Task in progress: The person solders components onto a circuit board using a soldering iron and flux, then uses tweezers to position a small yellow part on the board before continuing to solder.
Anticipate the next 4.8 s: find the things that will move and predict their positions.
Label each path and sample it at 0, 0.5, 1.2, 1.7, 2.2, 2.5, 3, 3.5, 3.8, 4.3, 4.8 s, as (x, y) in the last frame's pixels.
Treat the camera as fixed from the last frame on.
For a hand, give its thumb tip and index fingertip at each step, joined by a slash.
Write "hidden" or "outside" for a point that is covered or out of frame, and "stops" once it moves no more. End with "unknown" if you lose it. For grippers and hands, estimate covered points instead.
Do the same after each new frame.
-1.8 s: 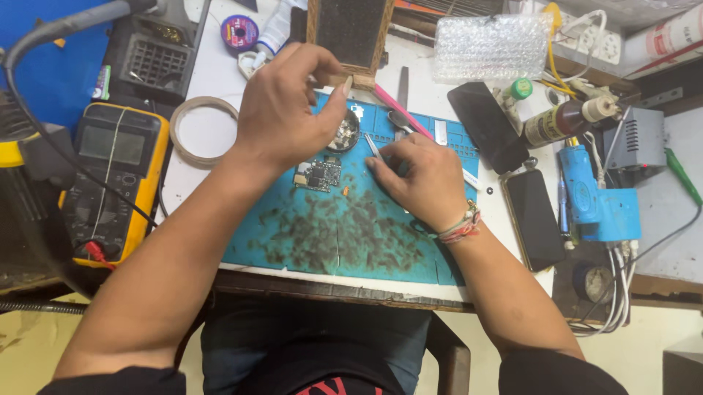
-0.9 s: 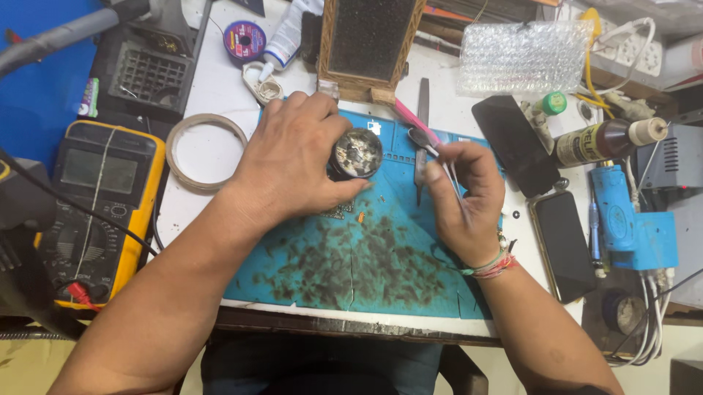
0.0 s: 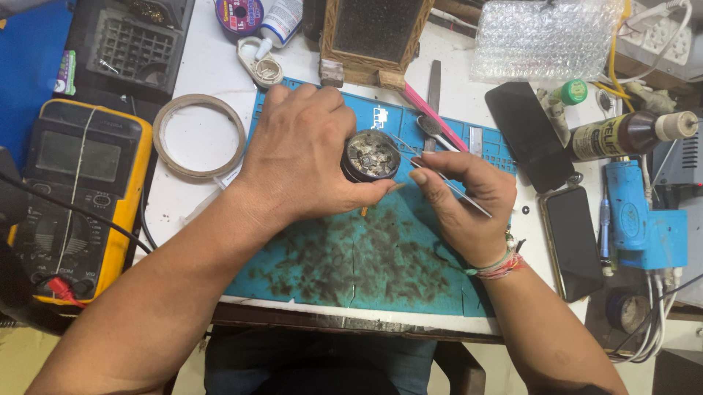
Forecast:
small round tin of metal parts: (371, 157) (376, 161) (378, 177) (349, 129) stops
metal tweezers: (445, 183) (439, 188) (437, 184) (463, 157) (440, 194) (435, 197) (429, 198) stops
left hand: (387, 193)/(338, 143) (390, 197)/(345, 147) (379, 213)/(361, 161) (352, 148)/(343, 96) (349, 206)/(348, 196) (348, 196)/(344, 193) (354, 197)/(344, 194) (354, 198)/(346, 191) (357, 200)/(346, 193) (355, 198)/(351, 190) (376, 167)/(369, 142)
right hand: (420, 173)/(428, 158) (410, 176)/(416, 163) (413, 184)/(418, 166) (449, 159)/(444, 153) (421, 196)/(422, 194) (417, 206)/(418, 199) (414, 208)/(413, 201) stops

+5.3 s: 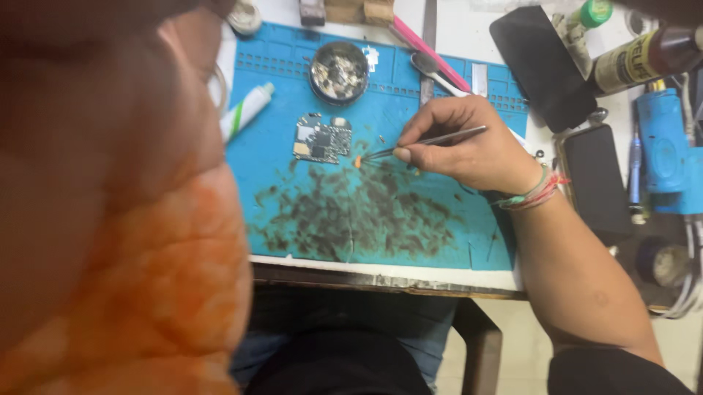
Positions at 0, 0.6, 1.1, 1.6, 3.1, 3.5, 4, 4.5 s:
small yellow-orange part: (358, 162) (354, 151) (355, 156) (351, 150) stops
left hand: (204, 135)/(224, 83) (275, 177)/(270, 109) (334, 167)/(344, 138) (338, 170)/(338, 145) stops

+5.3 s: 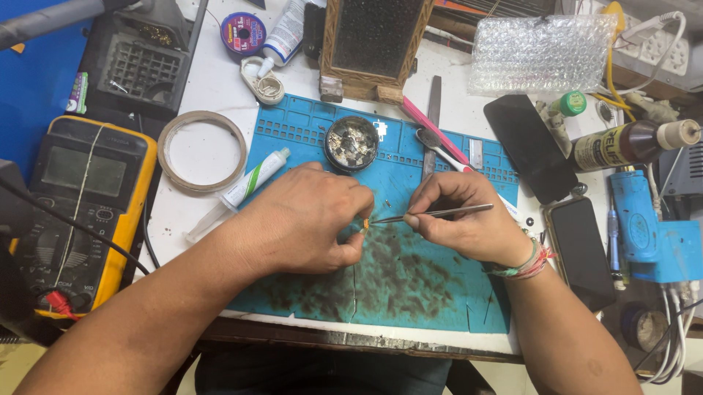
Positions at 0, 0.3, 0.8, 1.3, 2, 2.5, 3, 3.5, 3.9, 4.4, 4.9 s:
metal tweezers: (432, 214) (428, 214) (427, 217) (428, 213) (429, 220) (325, 125) (334, 127) (342, 131) (378, 151) hidden hidden
left hand: (354, 243)/(350, 220) (356, 244)/(350, 221) (357, 242)/(350, 221) (359, 244)/(354, 225) (387, 216)/(397, 202) (354, 158)/(350, 134) (361, 162)/(352, 139) (368, 166)/(359, 146) (374, 184)/(373, 172) (365, 176)/(355, 159) (350, 205)/(347, 172)
right hand: (415, 223)/(420, 219) (411, 224)/(416, 220) (411, 227)/(414, 223) (412, 223)/(416, 220) (403, 226)/(412, 203) (400, 229)/(389, 216) (372, 243)/(359, 226) (403, 217)/(396, 206) (395, 225)/(396, 215) (234, 192)/(177, 165) (65, 30)/(20, 5)

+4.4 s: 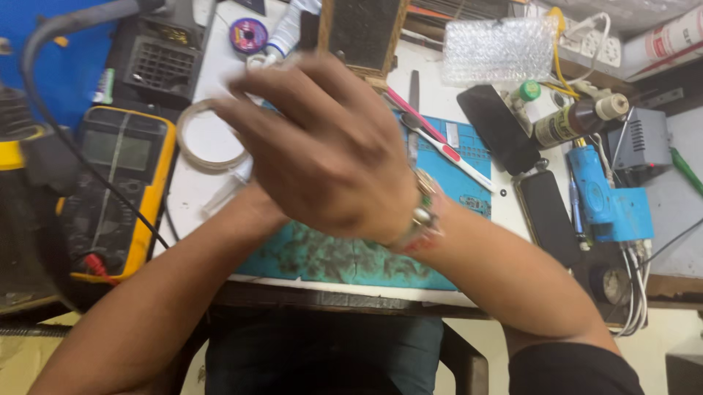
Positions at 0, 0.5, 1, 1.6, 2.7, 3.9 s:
metal tweezers: hidden hidden hidden (377, 182) (415, 184) (414, 185)
left hand: (362, 141)/(354, 128) (350, 169)/(346, 142) (297, 175)/(314, 139) (331, 192)/(356, 168) (353, 213)/(357, 197) (349, 215)/(355, 199)
right hand: (264, 131)/(228, 97) (118, 9)/outside (358, 154)/(364, 130) (388, 194)/(391, 165) (383, 194)/(385, 186) (383, 193)/(384, 184)

